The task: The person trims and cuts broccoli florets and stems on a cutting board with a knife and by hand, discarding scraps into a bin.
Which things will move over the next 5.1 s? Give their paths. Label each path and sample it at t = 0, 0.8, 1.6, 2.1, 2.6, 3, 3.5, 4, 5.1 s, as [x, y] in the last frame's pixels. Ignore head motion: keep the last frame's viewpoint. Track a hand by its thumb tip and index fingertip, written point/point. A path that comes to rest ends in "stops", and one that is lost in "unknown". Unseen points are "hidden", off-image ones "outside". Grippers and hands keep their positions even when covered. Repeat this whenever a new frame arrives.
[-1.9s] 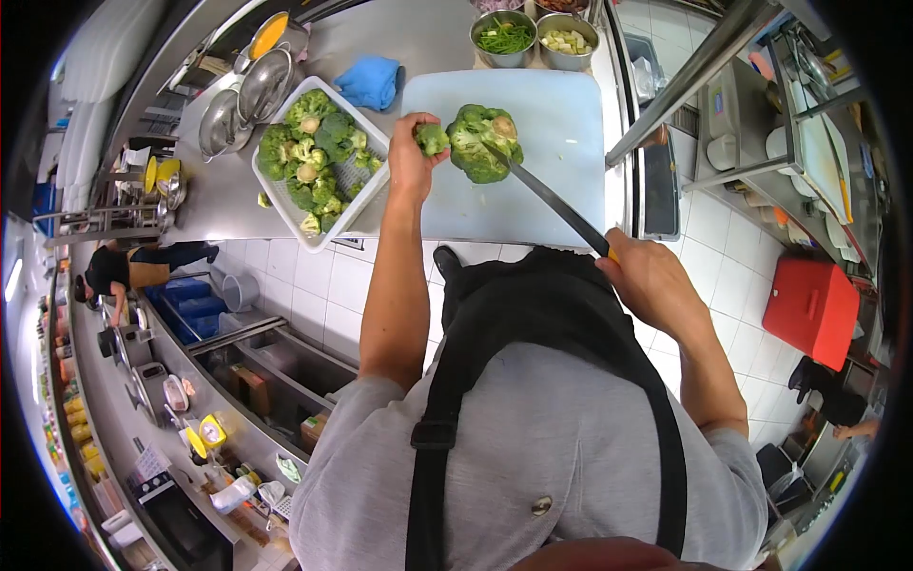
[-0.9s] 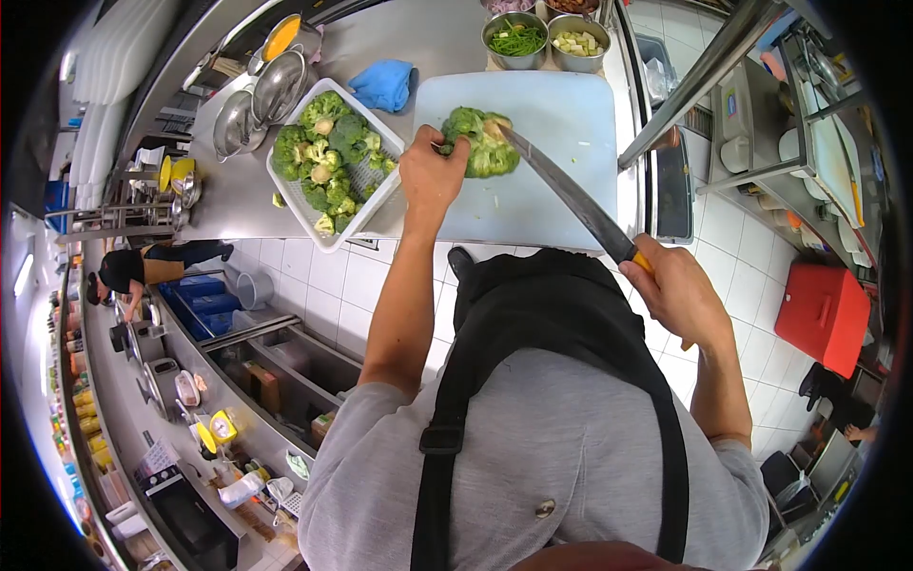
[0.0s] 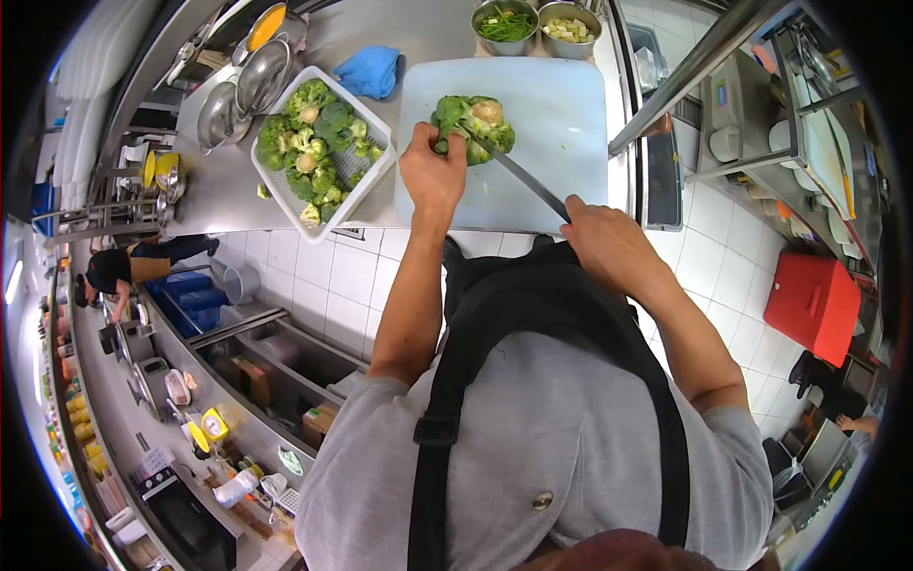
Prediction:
long knife with yellow handle: [531, 183] [507, 198] [504, 209] [492, 207] [547, 153] [518, 202] [518, 205] [500, 185] [478, 168]
small dark broccoli floret: [439, 146] [434, 205] [438, 205] [435, 206] [405, 213] [441, 203] [430, 218] [411, 198] hidden
broccoli floret: hidden [450, 190] [455, 190] [457, 190] [434, 189] [466, 187] [466, 187] [442, 191] [459, 160]
left hand: [456, 130]/[442, 134] [447, 197]/[437, 191] [453, 196]/[443, 205] [451, 197]/[444, 202] [423, 197]/[419, 190] [460, 192]/[454, 193] [396, 199]/[433, 190] [422, 197]/[414, 183] [458, 175]/[447, 173]
right hand: [567, 227]/[581, 218] [551, 237]/[567, 231] [550, 247]/[564, 238] [536, 241]/[550, 232] [580, 214]/[589, 209] [566, 240]/[581, 235] [561, 242]/[576, 238] [547, 234]/[565, 228] [526, 218]/[541, 211]

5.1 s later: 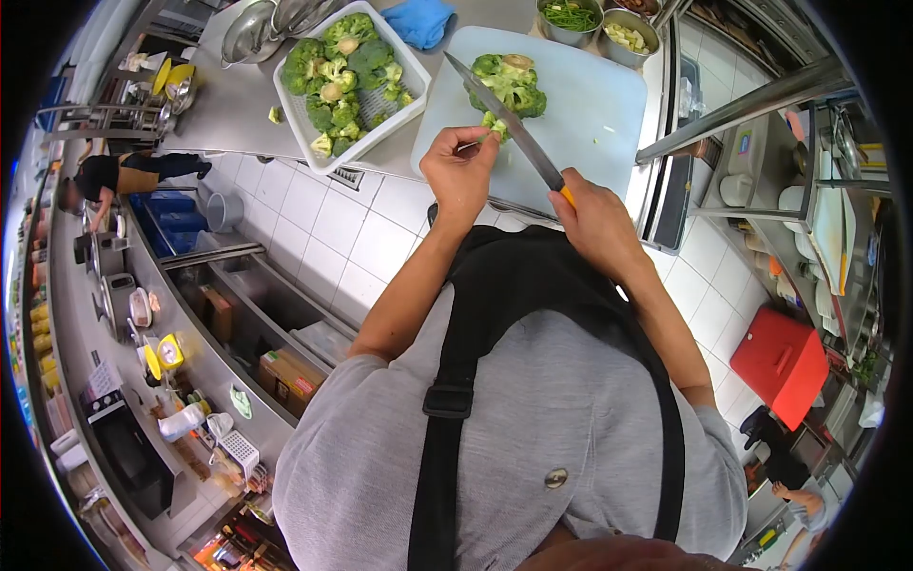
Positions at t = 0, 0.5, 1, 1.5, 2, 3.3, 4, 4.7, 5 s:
long knife with yellow handle: [519, 134] [592, 114] [602, 140] [600, 138] [602, 148] [573, 164] [561, 159] [540, 182] [536, 180]
broccoli floret: [495, 124] [477, 148] hidden hidden hidden hidden hidden hidden hidden
left hand: [494, 136]/[483, 132] [480, 158]/[469, 130] [397, 94]/[356, 74] [494, 66]/[490, 44] [501, 99]/[476, 71] [503, 93]/[488, 72] [482, 132]/[480, 121] [483, 146]/[477, 145] [485, 150]/[476, 150]
right hand: [555, 195]/[569, 193] [602, 172]/[613, 177] [609, 188]/[618, 197] [611, 194]/[622, 204] [619, 210]/[628, 217] [599, 218]/[609, 219] [595, 219]/[606, 222] [579, 231]/[589, 232] [574, 227]/[585, 227]

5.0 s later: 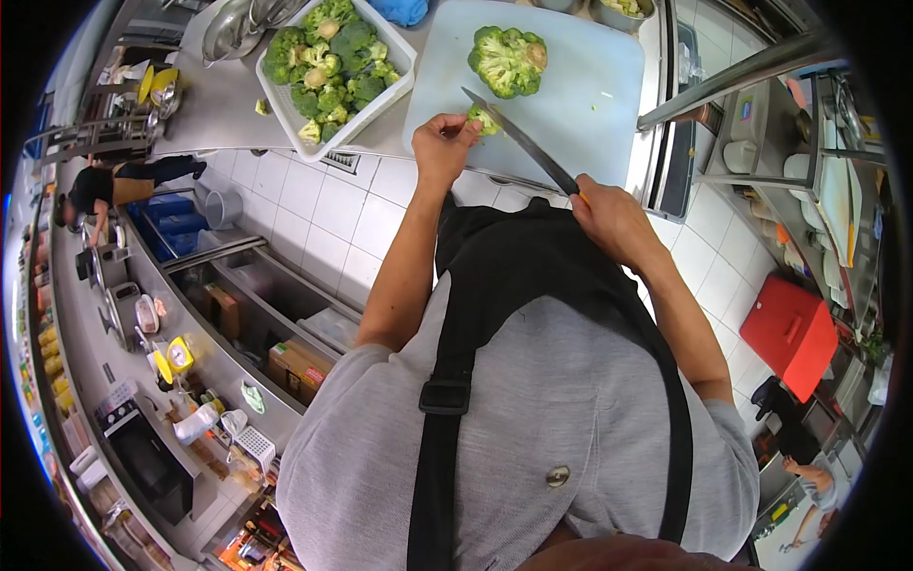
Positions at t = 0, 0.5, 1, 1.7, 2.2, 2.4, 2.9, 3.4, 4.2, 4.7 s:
long knife with yellow handle: [534, 150] [516, 148] [551, 122] [602, 110] [610, 113] [603, 107] [610, 122] [612, 138] [595, 134] [597, 134]
large broccoli head: [508, 61] [508, 61] [508, 61] [508, 61] [508, 61] [508, 61] [523, 58] [531, 61] [540, 61] [548, 63]
broccoli floret: [485, 120] [476, 123] [454, 121] [468, 107] hidden hidden hidden hidden hidden hidden
left hand: [478, 123]/[469, 123] [462, 130]/[460, 126] [438, 117]/[449, 108] [468, 107]/[454, 96] [382, 58]/[353, 45] [446, 44]/[432, 21] [490, 40]/[468, 32] [493, 62]/[479, 45] [516, 75]/[504, 56] [524, 82]/[519, 66]
right hand: [576, 198]/[588, 197] [563, 191]/[571, 187] [592, 175]/[604, 181] [623, 171]/[627, 184] [629, 174]/[632, 187] [620, 168]/[621, 181] [619, 189]/[619, 187] [631, 203]/[630, 201] [636, 197]/[646, 203] [636, 194]/[641, 192]

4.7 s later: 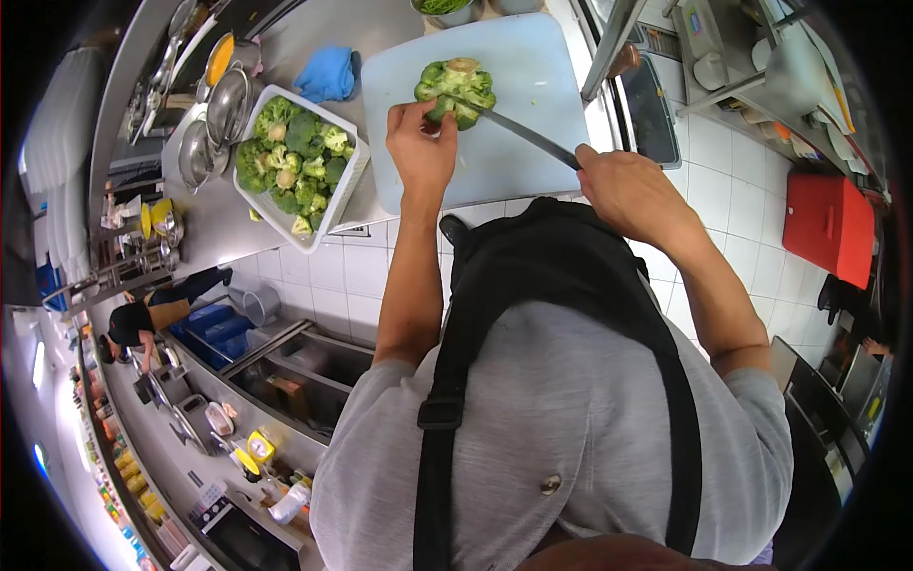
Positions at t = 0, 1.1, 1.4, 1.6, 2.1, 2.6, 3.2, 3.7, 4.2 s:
long knife with yellow handle: [528, 136] [548, 126] [582, 127] [579, 125] [565, 124] [532, 137] [510, 135] [493, 131] [488, 120]
large broccoli head: [455, 91] [438, 94] [445, 107] [418, 89] [426, 89] [432, 94] [432, 88] [436, 87] [412, 82]
left hand: [450, 115]/[437, 104] [430, 83]/[430, 72] [448, 108]/[442, 92] [429, 90]/[417, 78] [418, 89]/[399, 72] [414, 102]/[401, 91] [419, 90]/[399, 84] [423, 92]/[405, 83] [394, 116]/[405, 105]
right hand: [589, 177]/[595, 171] [577, 193]/[586, 187] [598, 199]/[607, 194] [602, 199]/[609, 197] [599, 195]/[606, 195] [587, 188]/[602, 195] [566, 179]/[579, 183] [541, 173]/[553, 170] [546, 171]/[565, 171]

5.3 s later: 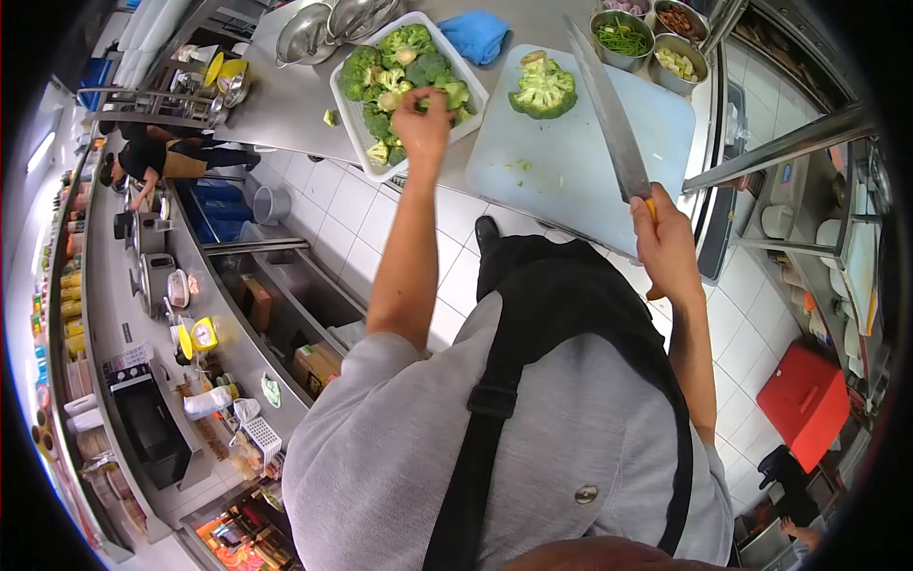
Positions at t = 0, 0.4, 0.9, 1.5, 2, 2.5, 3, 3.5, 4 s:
long knife with yellow handle: [613, 126] [646, 146] [650, 168] [654, 168] [630, 136] [609, 109] [614, 113] [616, 113] [589, 98]
large broccoli head: [542, 86] [555, 86] [576, 115] [584, 106] [600, 130] [608, 134] [609, 141] [609, 142] [602, 137]
broccoli floret: hidden hidden hidden hidden hidden hidden [572, 122] [570, 128] [555, 134]
left hand: [437, 92]/[435, 90] [551, 103]/[535, 84] [573, 113]/[550, 79] [579, 108]/[565, 83] [595, 134]/[580, 108] [603, 144]/[592, 119] [592, 130]/[578, 117] [597, 138]/[582, 127] [581, 140]/[571, 132]
right hand: [635, 202]/[641, 204] [658, 213]/[661, 224] [662, 234]/[664, 239] [664, 244]/[669, 250] [639, 202]/[647, 203] [618, 164]/[629, 162] [626, 170]/[636, 168] [620, 165]/[631, 166] [602, 154]/[614, 153]

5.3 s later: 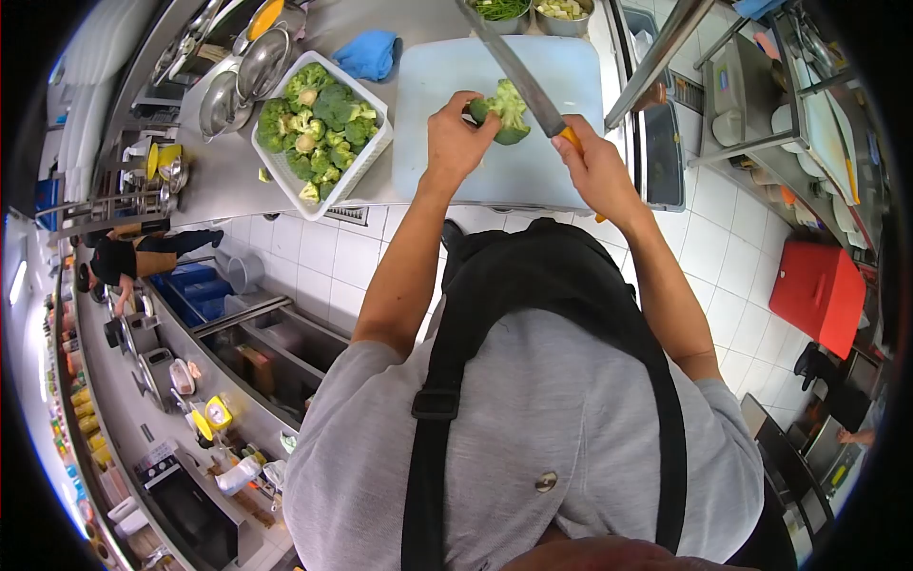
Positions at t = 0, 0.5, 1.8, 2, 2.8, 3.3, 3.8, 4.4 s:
long knife with yellow handle: [522, 80] [505, 85] [527, 67] [518, 73] [495, 60] [483, 51] [465, 72] [462, 71]
large broccoli head: [501, 111] [517, 110] [497, 85] [499, 83] [511, 93] [518, 86] [517, 76] [517, 76]
broccoli floret: hidden hidden hidden hidden hidden [476, 95] [462, 110] [467, 113]
left hand: [492, 114]/[478, 99] [508, 121]/[491, 101] [497, 101]/[465, 78] [490, 93]/[466, 74] [504, 106]/[481, 84] [476, 94]/[468, 81] [453, 108]/[456, 100] [458, 106]/[459, 100]
right hand: [557, 138]/[562, 125] [536, 130]/[550, 126] [553, 125]/[562, 115] [548, 127]/[559, 117] [516, 106]/[531, 97] [506, 91]/[519, 85] [510, 130]/[520, 118] [502, 129]/[515, 117]

